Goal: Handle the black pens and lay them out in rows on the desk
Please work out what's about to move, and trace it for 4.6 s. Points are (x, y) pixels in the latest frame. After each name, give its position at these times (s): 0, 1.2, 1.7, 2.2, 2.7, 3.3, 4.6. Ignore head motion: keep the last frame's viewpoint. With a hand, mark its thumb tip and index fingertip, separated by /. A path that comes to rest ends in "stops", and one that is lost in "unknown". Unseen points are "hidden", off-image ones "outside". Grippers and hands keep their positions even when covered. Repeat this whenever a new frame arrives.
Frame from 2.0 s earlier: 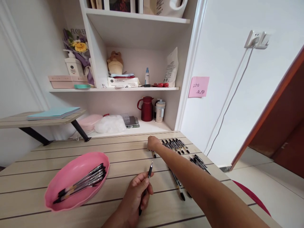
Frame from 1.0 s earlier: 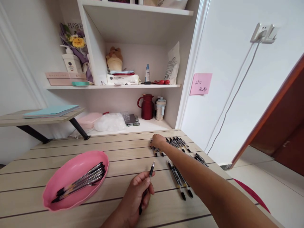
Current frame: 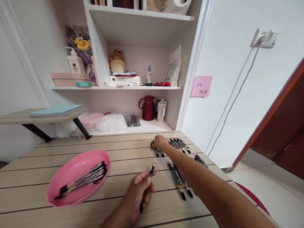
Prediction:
black gel pen: (148, 186) (143, 185) (143, 184) (142, 186) (141, 185) (142, 184) (141, 182)
left hand: (152, 177)/(155, 173) (150, 174)/(150, 177) (149, 173)/(149, 175) (148, 173)/(149, 175) (148, 173)/(148, 175) (146, 172)/(148, 175) (147, 172)/(147, 171)
right hand: (154, 147)/(156, 141) (149, 160)/(148, 166) (149, 161)/(148, 166) (148, 161)/(148, 167) (146, 160)/(147, 164) (158, 152)/(156, 151) (166, 177)/(163, 178)

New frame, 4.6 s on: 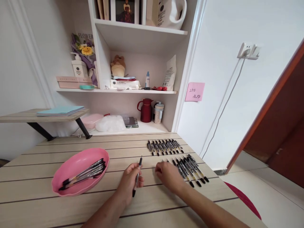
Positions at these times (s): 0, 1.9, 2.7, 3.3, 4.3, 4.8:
black gel pen: (137, 177) (186, 183) stops
black gel pen: hidden hidden (148, 191) (147, 190) (147, 187) (141, 189)
clear and black pen cap: hidden hidden (157, 174) (156, 169) (159, 161) (162, 159)
left hand: (142, 167)/(142, 167) (90, 170)/(87, 173) (156, 183)/(152, 188) (154, 180)/(152, 185) (151, 180)/(154, 181) (147, 177)/(149, 174)
right hand: (160, 172)/(157, 174) (153, 195)/(152, 199) (153, 167)/(156, 176) (153, 170)/(149, 166) (159, 161)/(156, 155) (160, 164)/(160, 161)

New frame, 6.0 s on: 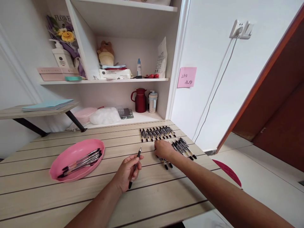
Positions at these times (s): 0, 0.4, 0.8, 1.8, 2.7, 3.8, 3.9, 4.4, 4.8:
clear and black pen cap: (155, 148) hidden hidden (158, 153) stops
right hand: (159, 151)/(156, 149) (153, 148)/(153, 150) (140, 148)/(144, 153) (141, 148)/(142, 154) (151, 140)/(150, 141) (160, 168)/(159, 171) (163, 166)/(162, 168) (163, 162)/(164, 163) (164, 161)/(165, 163)

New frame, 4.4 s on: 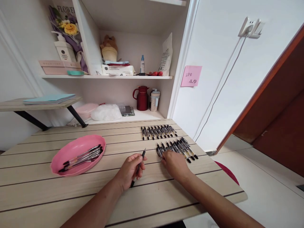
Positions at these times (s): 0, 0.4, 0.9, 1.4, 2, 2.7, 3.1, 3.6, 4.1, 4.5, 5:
black gel pen: (138, 168) (138, 168) (148, 167) (159, 155) (160, 154) (157, 157) stops
black gel pen: hidden hidden hidden hidden hidden hidden hidden (133, 155) (144, 160) (141, 163) (136, 158)
clear and black pen cap: hidden hidden hidden hidden hidden hidden hidden (141, 141) (153, 142) (160, 135) (152, 148)
left hand: (144, 156)/(146, 160) (143, 157)/(145, 158) (150, 155)/(149, 159) (156, 149)/(155, 149) (156, 150)/(155, 147) (123, 138)/(124, 136) unknown
right hand: (165, 160)/(165, 162) (165, 160)/(166, 161) (175, 182)/(175, 187) (175, 182)/(175, 188) (175, 182)/(175, 187) (176, 182)/(175, 188) (173, 185)/(174, 189) (150, 149)/(148, 152) (151, 141)/(150, 145) (163, 132)/(161, 132) (153, 152)/(153, 150)

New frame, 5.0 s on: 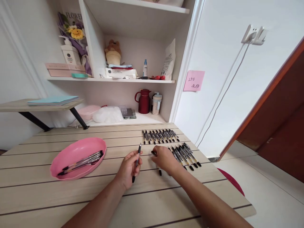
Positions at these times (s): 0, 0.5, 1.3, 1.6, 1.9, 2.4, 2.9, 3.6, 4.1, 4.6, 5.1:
black gel pen: (137, 163) (137, 164) (138, 164) (139, 164) (139, 165) (139, 165) (141, 166) (143, 172) stops
clear and black pen cap: (154, 153) (152, 157) (155, 160) stops
left hand: (140, 155)/(143, 153) (141, 156)/(143, 153) (142, 157)/(144, 154) (142, 157)/(144, 155) (142, 157)/(144, 156) (143, 158)/(145, 155) (145, 159)/(147, 158) (149, 162)/(150, 165) stops
right hand: (155, 157)/(155, 155) (152, 159)/(154, 157) (157, 154)/(159, 156) (159, 165)/(163, 168) (161, 170)/(164, 173) (174, 162)/(174, 166) (165, 161)/(167, 166) (152, 150)/(151, 153) (150, 151)/(151, 155) (150, 150)/(149, 152) (157, 143)/(158, 144)

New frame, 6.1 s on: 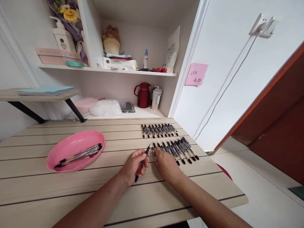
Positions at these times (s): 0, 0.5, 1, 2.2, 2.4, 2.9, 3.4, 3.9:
black gel pen: (143, 163) (143, 161) (150, 162) (157, 157) (159, 157) (161, 163) stops
left hand: (147, 154)/(149, 156) (147, 153)/(146, 153) (149, 154)/(147, 148) (151, 148)/(151, 143) (152, 146)/(151, 143) unknown
right hand: (160, 161)/(155, 155) (170, 163)/(170, 167) (164, 163)/(166, 166) (174, 173)/(175, 180) (179, 179)/(181, 186) (181, 182)/(182, 189) (180, 183)/(181, 189) (150, 141)/(149, 148)

